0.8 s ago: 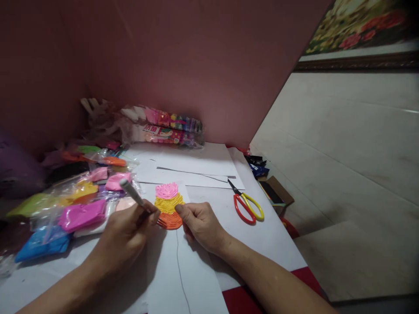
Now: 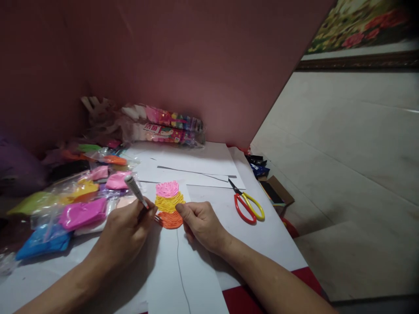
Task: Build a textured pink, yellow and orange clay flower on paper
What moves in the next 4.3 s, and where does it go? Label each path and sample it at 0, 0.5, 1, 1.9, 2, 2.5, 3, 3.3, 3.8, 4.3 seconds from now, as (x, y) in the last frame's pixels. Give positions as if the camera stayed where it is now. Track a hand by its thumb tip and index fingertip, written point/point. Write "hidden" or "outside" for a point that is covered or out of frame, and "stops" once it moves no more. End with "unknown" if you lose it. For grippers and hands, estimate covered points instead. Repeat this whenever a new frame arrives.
metal fork with pale handle: (143, 200) (132, 194) (135, 194) (134, 200) (143, 203) (153, 205) (144, 201) (141, 199) (149, 204) (141, 200)
left hand: (154, 208)/(154, 213) (148, 206)/(148, 206) (148, 203)/(147, 205) (154, 209)/(155, 212) (158, 213)/(160, 216) (169, 217)/(172, 220) (157, 213)/(157, 217) (151, 210)/(151, 216) (166, 216)/(167, 219) (155, 211)/(153, 217)

